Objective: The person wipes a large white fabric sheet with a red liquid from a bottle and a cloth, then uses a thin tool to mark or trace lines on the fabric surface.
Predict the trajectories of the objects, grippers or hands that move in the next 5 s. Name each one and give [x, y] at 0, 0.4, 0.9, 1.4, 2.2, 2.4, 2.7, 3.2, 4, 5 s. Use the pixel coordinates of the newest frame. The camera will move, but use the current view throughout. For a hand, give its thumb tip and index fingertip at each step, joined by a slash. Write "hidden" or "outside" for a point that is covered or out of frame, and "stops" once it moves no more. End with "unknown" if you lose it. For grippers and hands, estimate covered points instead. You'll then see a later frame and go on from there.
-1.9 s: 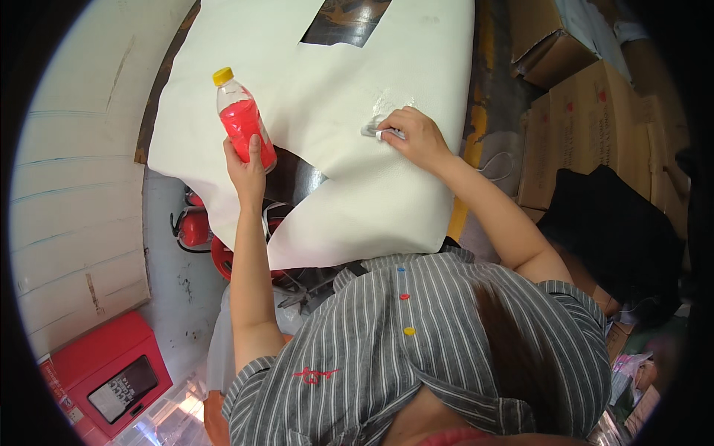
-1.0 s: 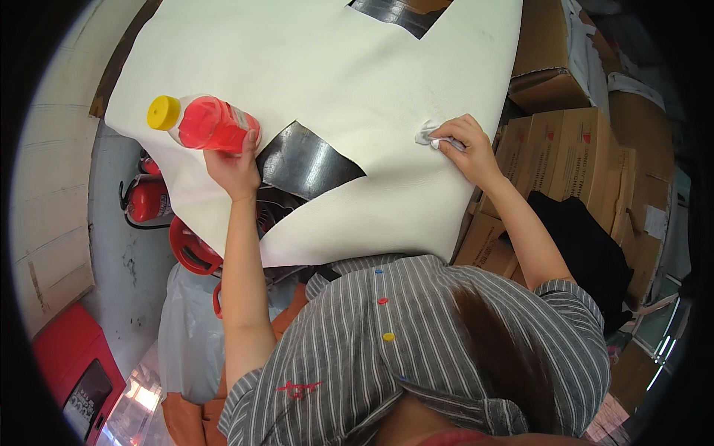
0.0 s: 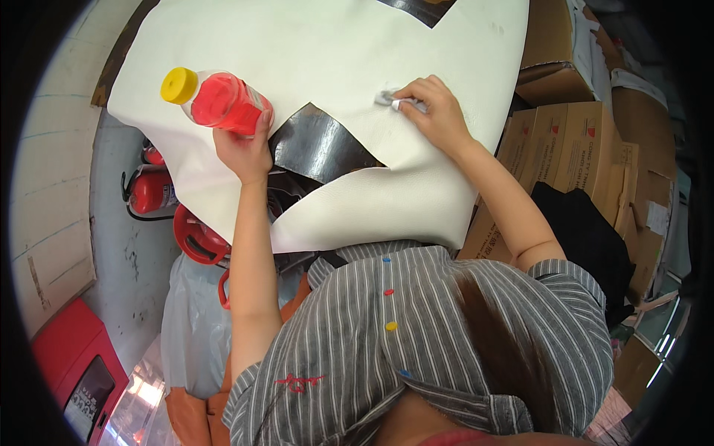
plastic bottle with red label and yellow cap: [221, 101] [220, 106] [221, 102] [220, 104] [225, 78] [281, 69] [421, 49] [446, 29] [337, 5] [345, 3]
small white wiping cloth: [389, 100] [450, 56] [462, 123] [473, 135] [434, 62] [436, 132] [439, 103] [476, 84] [482, 7] outside
left hand: [267, 110]/[237, 105] [263, 112]/[234, 105] [264, 109]/[235, 105] [261, 110]/[232, 106] [264, 85]/[242, 81] [321, 94]/[284, 87] [442, 83]/[401, 71] [456, 48]/[410, 28] [372, 15]/[341, 22] [386, 10]/[351, 18]
right hand: [394, 118]/[395, 111] [444, 72]/[446, 68] [461, 121]/[462, 115] [468, 131]/[468, 125] [440, 78]/[439, 74] [440, 128]/[440, 122] [443, 110]/[441, 104] [480, 90]/[479, 85] [483, 16]/[483, 14] [471, 4]/[471, 0]

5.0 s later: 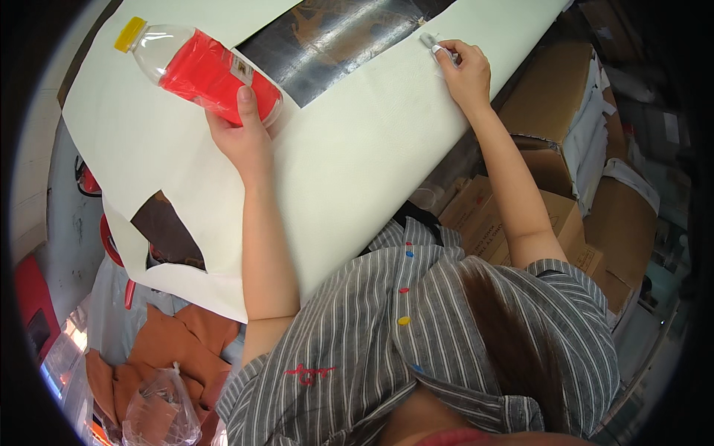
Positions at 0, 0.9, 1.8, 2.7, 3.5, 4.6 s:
plastic bottle with red label and yellow cap: [204, 74] [200, 76] [188, 88] outside outside outside
small white wiping cloth: [433, 45] [320, 87] [313, 72] [430, 103] [560, 23] outside
left hand: [240, 86]/[225, 82] [231, 91]/[220, 89] [221, 96]/[208, 94] [396, 19]/[363, 4] outside outside
right hand: [423, 58]/[426, 52] [340, 88]/[343, 83] [335, 74]/[338, 70] [450, 96]/[453, 91] [563, 25]/[561, 23] outside

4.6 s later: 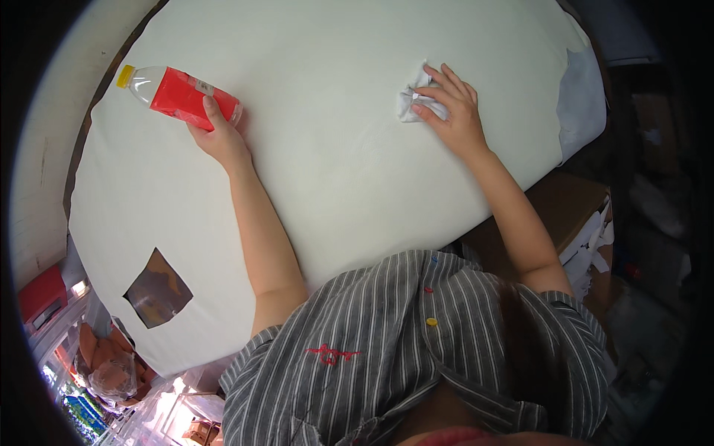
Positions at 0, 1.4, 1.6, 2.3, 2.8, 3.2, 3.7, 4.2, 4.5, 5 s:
plastic bottle with red label and yellow cap: [182, 96] [182, 94] [178, 101] [177, 112] [176, 106] [167, 107] [340, 44] [408, 7] [555, 15] [566, 12]
small white wiping cloth: [417, 100] [429, 179] [448, 129] outside [470, 51] [546, 92] [549, 85] [558, 94] [601, 98] outside
left hand: [205, 96]/[201, 96] [205, 95]/[201, 97] [201, 98]/[200, 98] [204, 104]/[202, 105] [197, 103]/[194, 107] [195, 102]/[185, 107] [393, 60]/[354, 63] [445, 31]/[409, 33] [573, 43]/[548, 28] [582, 34]/[555, 19]
right hand: [418, 109]/[421, 97] [445, 174]/[446, 169] [441, 147]/[443, 142] [296, 2]/outside [466, 60]/[469, 59] [551, 99]/[555, 96] [555, 92]/[559, 90] [563, 96]/[564, 93] [604, 94]/[599, 90] outside

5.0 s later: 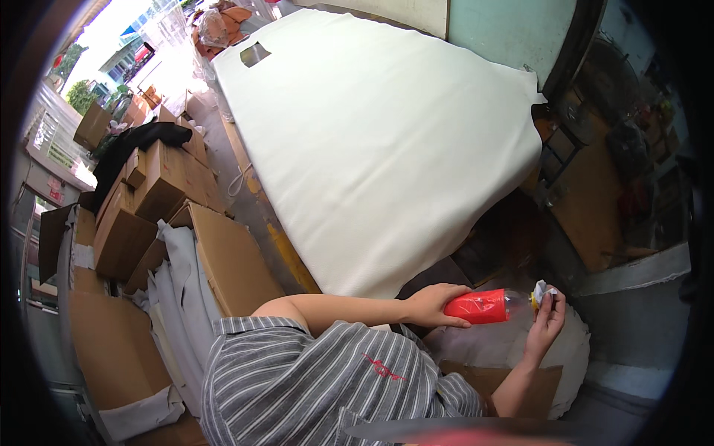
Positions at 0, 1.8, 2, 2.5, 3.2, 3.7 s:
plastic bottle with red label and yellow cap: [489, 306] hidden hidden hidden [525, 205] [544, 190]
small white wiping cloth: [543, 293] [550, 195] [549, 188] hidden hidden hidden
left hand: [466, 328]/[470, 294] [499, 132]/[481, 113] [498, 134]/[478, 116] [493, 139]/[475, 119] [494, 132]/[475, 114] [480, 137]/[451, 120]
right hand: [548, 295]/[542, 289] [550, 196]/[551, 193] [550, 190]/[551, 188] [543, 186]/[549, 186] [520, 210]/[520, 206] [537, 194]/[540, 187]

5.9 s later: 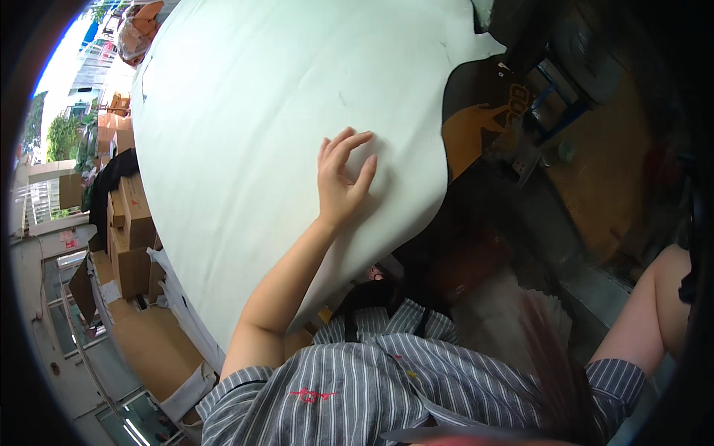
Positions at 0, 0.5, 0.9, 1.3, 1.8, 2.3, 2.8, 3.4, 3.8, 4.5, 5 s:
thin gold marking tool: hidden hidden hidden [322, 229] [317, 250] [331, 231] [300, 242] [302, 242] [325, 242] [240, 210] [226, 206]
left hand: [373, 161]/[369, 137] [314, 302]/[318, 288] [285, 338]/[291, 330] [224, 308]/[219, 299] [232, 298]/[219, 291] [207, 235]/[196, 237] [205, 240]/[193, 242] [204, 239]/[193, 242] [202, 243]/[187, 248] [201, 246]/[190, 247] [198, 251]/[192, 248]

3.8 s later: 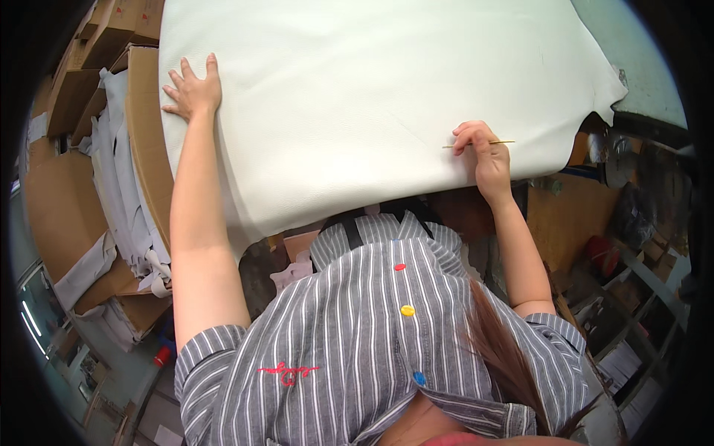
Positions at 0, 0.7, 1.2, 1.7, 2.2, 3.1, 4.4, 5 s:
thin gold marking tool: [480, 144] [366, 40] [338, 23] [283, 33] [513, 70] [558, 81] [563, 76] [548, 27]
left hand: [214, 59]/[181, 60] [211, 62]/[189, 60] [203, 67]/[190, 62] [209, 65]/[194, 62] [205, 65]/[189, 62] [181, 82]/[168, 79] [181, 82]/[168, 78] unknown
right hand: [476, 131]/[458, 147] [354, 35]/[349, 38] [327, 22]/[319, 31] [284, 49]/[278, 37] [505, 75]/[510, 59] [555, 65]/[543, 77] [563, 61]/[548, 71] [541, 16]/[533, 25]

